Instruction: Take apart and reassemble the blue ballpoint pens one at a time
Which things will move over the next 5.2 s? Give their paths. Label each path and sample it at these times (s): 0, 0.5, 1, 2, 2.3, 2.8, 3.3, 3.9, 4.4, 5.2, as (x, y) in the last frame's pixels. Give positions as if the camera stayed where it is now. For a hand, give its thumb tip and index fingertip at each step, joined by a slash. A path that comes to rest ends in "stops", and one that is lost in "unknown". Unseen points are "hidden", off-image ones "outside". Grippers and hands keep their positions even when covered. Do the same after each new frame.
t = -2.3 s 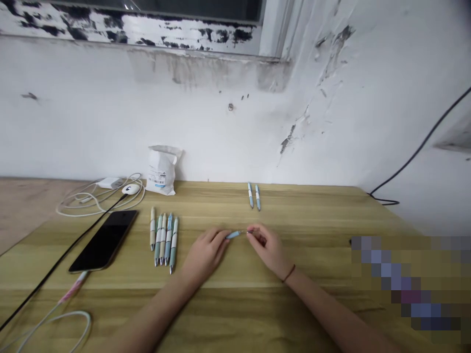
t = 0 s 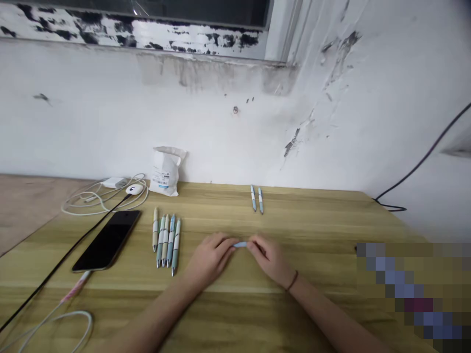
blue and white ballpoint pen: (234, 245) (232, 245) (237, 236) (240, 238) (251, 235) (245, 238) (242, 239) (248, 239) (240, 249) (279, 205)
left hand: (233, 249)/(239, 242) (233, 250)/(238, 243) (226, 238)/(231, 234) (229, 244)/(232, 239) (242, 253)/(251, 237) unknown
right hand: (248, 244)/(248, 248) (248, 248)/(246, 249) (263, 237)/(256, 236) (253, 239)/(252, 234) (258, 232)/(257, 233) (258, 232)/(256, 233) (255, 235)/(253, 235) (253, 239)/(251, 230) (245, 252)/(242, 254) (275, 218)/(275, 216)

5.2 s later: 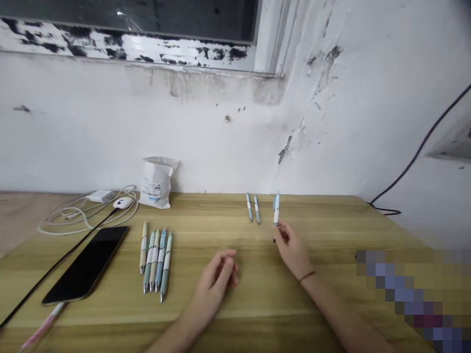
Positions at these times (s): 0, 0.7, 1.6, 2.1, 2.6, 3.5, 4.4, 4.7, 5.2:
blue and white ballpoint pen: (276, 216) (267, 209) (256, 203) (259, 207) stops
pale green and white ballpoint pen: (166, 265) (166, 265) (166, 265) (166, 265) (179, 249) (236, 239) (237, 251) stops
left hand: (232, 259)/(237, 255) (261, 232)/(263, 216) (253, 223)/(260, 211) (208, 237)/(209, 232) (180, 250)/(191, 240) (226, 234)/(223, 222) (234, 255)/(239, 248) (233, 251)/(237, 241) (230, 242)/(229, 246)
right hand: (272, 229)/(272, 227) (269, 217)/(266, 213) (257, 218)/(253, 210) (256, 228)/(257, 234) (245, 255)/(252, 270) (250, 249)/(244, 242) (264, 241)/(258, 241) (264, 241)/(257, 239) (265, 241)/(259, 243)

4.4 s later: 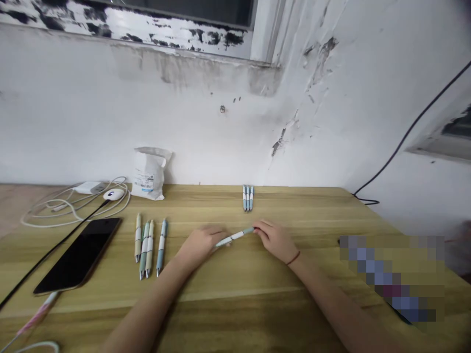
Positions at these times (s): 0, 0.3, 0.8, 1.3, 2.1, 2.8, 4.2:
pale green and white ballpoint pen: (231, 238) (234, 233) (232, 235) (228, 236) (230, 241) (229, 242) (220, 243)
left hand: (227, 243)/(233, 236) (227, 239)/(231, 230) (224, 231)/(223, 236) (231, 240)/(237, 232) (235, 243)/(238, 236) (234, 244)/(242, 232) (230, 241)/(239, 230)
right hand: (257, 230)/(251, 230) (256, 230)/(250, 229) (258, 230)/(251, 232) (248, 235)/(246, 242) (246, 237)/(243, 241) (247, 237)/(245, 235) (249, 233)/(243, 233)

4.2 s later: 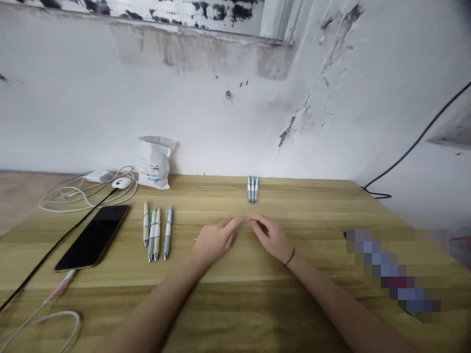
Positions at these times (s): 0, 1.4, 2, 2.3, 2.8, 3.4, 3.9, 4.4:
pale green and white ballpoint pen: (224, 230) (233, 228) (233, 229) (233, 229) (232, 229) (232, 227) (236, 219) (235, 214)
left hand: (234, 230)/(243, 219) (239, 231)/(242, 225) (239, 233)/(246, 225) (239, 233)/(246, 226) (239, 233)/(246, 227) (239, 232)/(245, 227) (227, 216)/(228, 222) (226, 215)/(226, 205)
right hand: (253, 223)/(247, 223) (251, 227)/(247, 223) (252, 225)/(251, 235) (252, 225)/(250, 232) (249, 228)/(248, 227) (248, 229)/(247, 229) (261, 221)/(256, 222) (260, 219)/(255, 221)

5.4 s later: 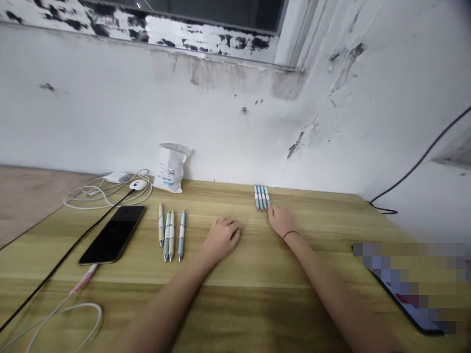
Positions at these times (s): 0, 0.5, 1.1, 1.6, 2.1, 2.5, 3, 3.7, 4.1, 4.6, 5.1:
blue and white ballpoint pen: (182, 235) (207, 231) (244, 225) (244, 217) (247, 227) (247, 229) (247, 232) (246, 235) stops
left hand: (240, 230)/(245, 230) (199, 218)/(195, 212) (241, 213)/(239, 202) (244, 217)/(227, 194) (240, 230)/(246, 226) (242, 231)/(247, 224) (245, 236)/(251, 228) (249, 240)/(252, 232) (249, 239)/(252, 234) (252, 244)/(255, 236) (249, 240)/(256, 234)
right hand: (271, 207)/(272, 214) (265, 229)/(269, 240) (255, 238)/(249, 229) (253, 238)/(252, 242) (268, 230)/(264, 230) (266, 231)/(261, 234) (265, 234)/(261, 232) (263, 233)/(259, 240) (261, 235)/(259, 241) (260, 238)/(257, 237) (261, 236)/(259, 235)

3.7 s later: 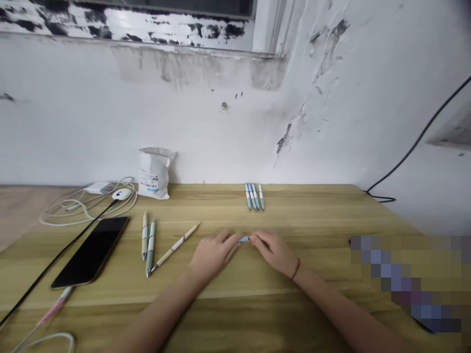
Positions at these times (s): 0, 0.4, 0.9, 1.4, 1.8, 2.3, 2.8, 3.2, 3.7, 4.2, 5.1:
blue and white ballpoint pen: (235, 240) (234, 241) (234, 244) (234, 243) (223, 243) (223, 243) (226, 241) (224, 240) (230, 236) (232, 239) (232, 241)
right hand: (252, 237)/(250, 245) (250, 239)/(250, 246) (249, 242)/(248, 241) (251, 241)/(249, 239) (252, 239)/(250, 239) (251, 240)/(247, 240) (252, 236)/(249, 235) (254, 232)/(254, 231) (255, 235)/(253, 231) (253, 239)/(249, 236) (251, 240)/(250, 241)

